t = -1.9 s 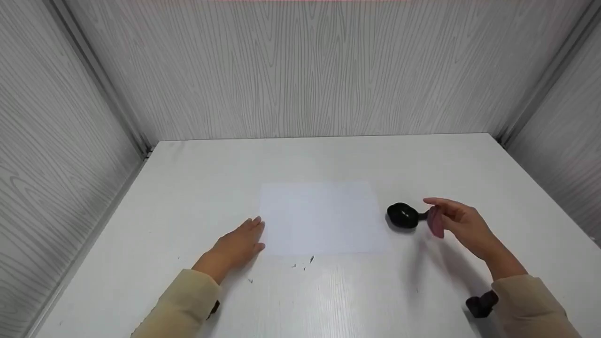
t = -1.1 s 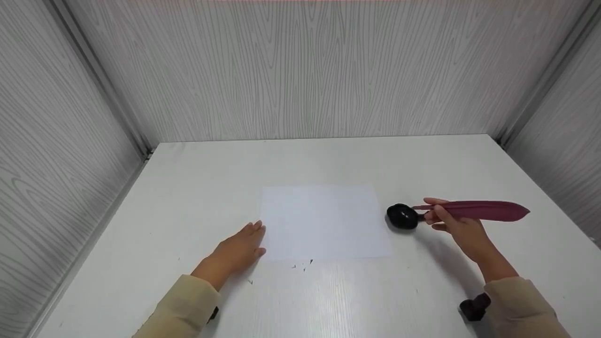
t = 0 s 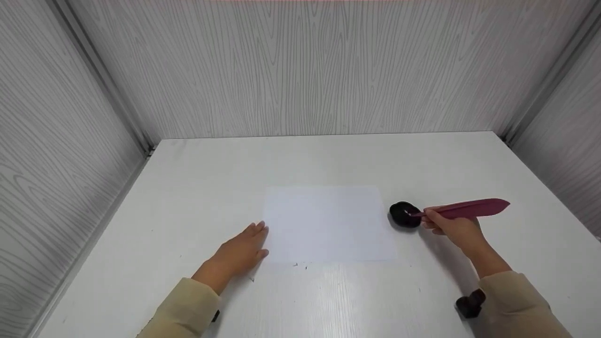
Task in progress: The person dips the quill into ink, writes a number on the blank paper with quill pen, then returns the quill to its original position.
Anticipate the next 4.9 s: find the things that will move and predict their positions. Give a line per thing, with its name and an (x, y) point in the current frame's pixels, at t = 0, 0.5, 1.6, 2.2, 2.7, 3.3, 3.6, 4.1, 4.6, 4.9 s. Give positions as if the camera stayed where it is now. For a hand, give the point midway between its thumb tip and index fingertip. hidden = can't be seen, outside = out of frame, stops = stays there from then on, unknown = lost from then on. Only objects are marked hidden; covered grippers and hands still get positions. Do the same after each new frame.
maroon feather quill pen: (460, 210) (458, 210) (439, 194) (409, 194) (392, 196) (384, 198) (382, 200) (378, 201) (375, 204) (373, 206)
right hand: (421, 207) (421, 209) (400, 183) (376, 188) (362, 194) (355, 198) (354, 200) (349, 204) (344, 209) (343, 212)

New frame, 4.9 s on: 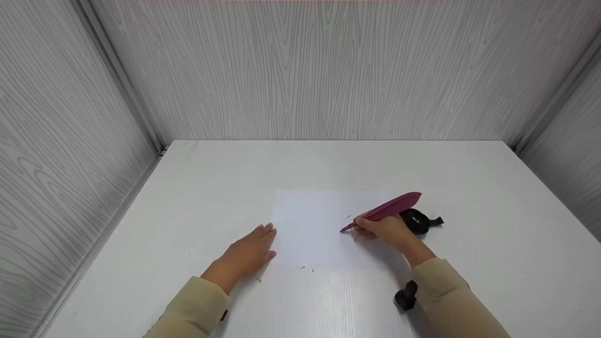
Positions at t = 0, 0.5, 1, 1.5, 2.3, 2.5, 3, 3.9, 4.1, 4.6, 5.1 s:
maroon feather quill pen: (381, 211) (382, 215) (385, 218) (393, 217) (402, 213) (402, 213) (400, 210) (394, 208) (391, 209) (388, 208) (386, 209)
right hand: (351, 217) (352, 223) (356, 227) (364, 228) (372, 222) (372, 221) (370, 217) (363, 213) (361, 213) (358, 214) (355, 215)

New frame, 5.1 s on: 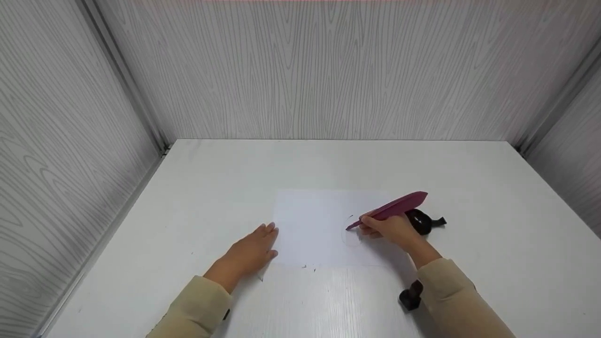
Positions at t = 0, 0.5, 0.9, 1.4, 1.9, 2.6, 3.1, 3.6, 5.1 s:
maroon feather quill pen: (388, 209) (384, 212) (383, 212) (396, 209) (413, 204) (439, 204) (456, 208) (469, 211) (456, 226)
right hand: (357, 215) (354, 219) (353, 219) (362, 210) (377, 197) (400, 193) (415, 196) (427, 199) (436, 219)

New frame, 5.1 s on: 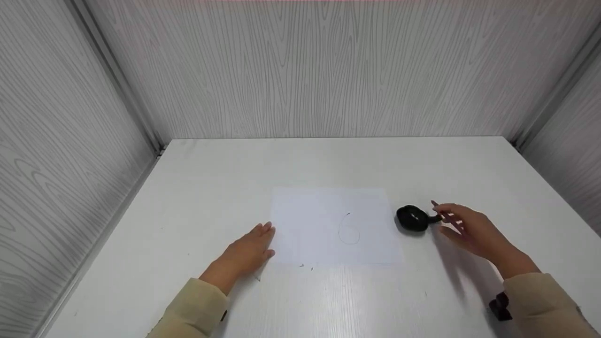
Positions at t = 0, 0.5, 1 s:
maroon feather quill pen: (453, 223) (454, 245) (453, 251)
right hand: (433, 215) (440, 225) (437, 229)

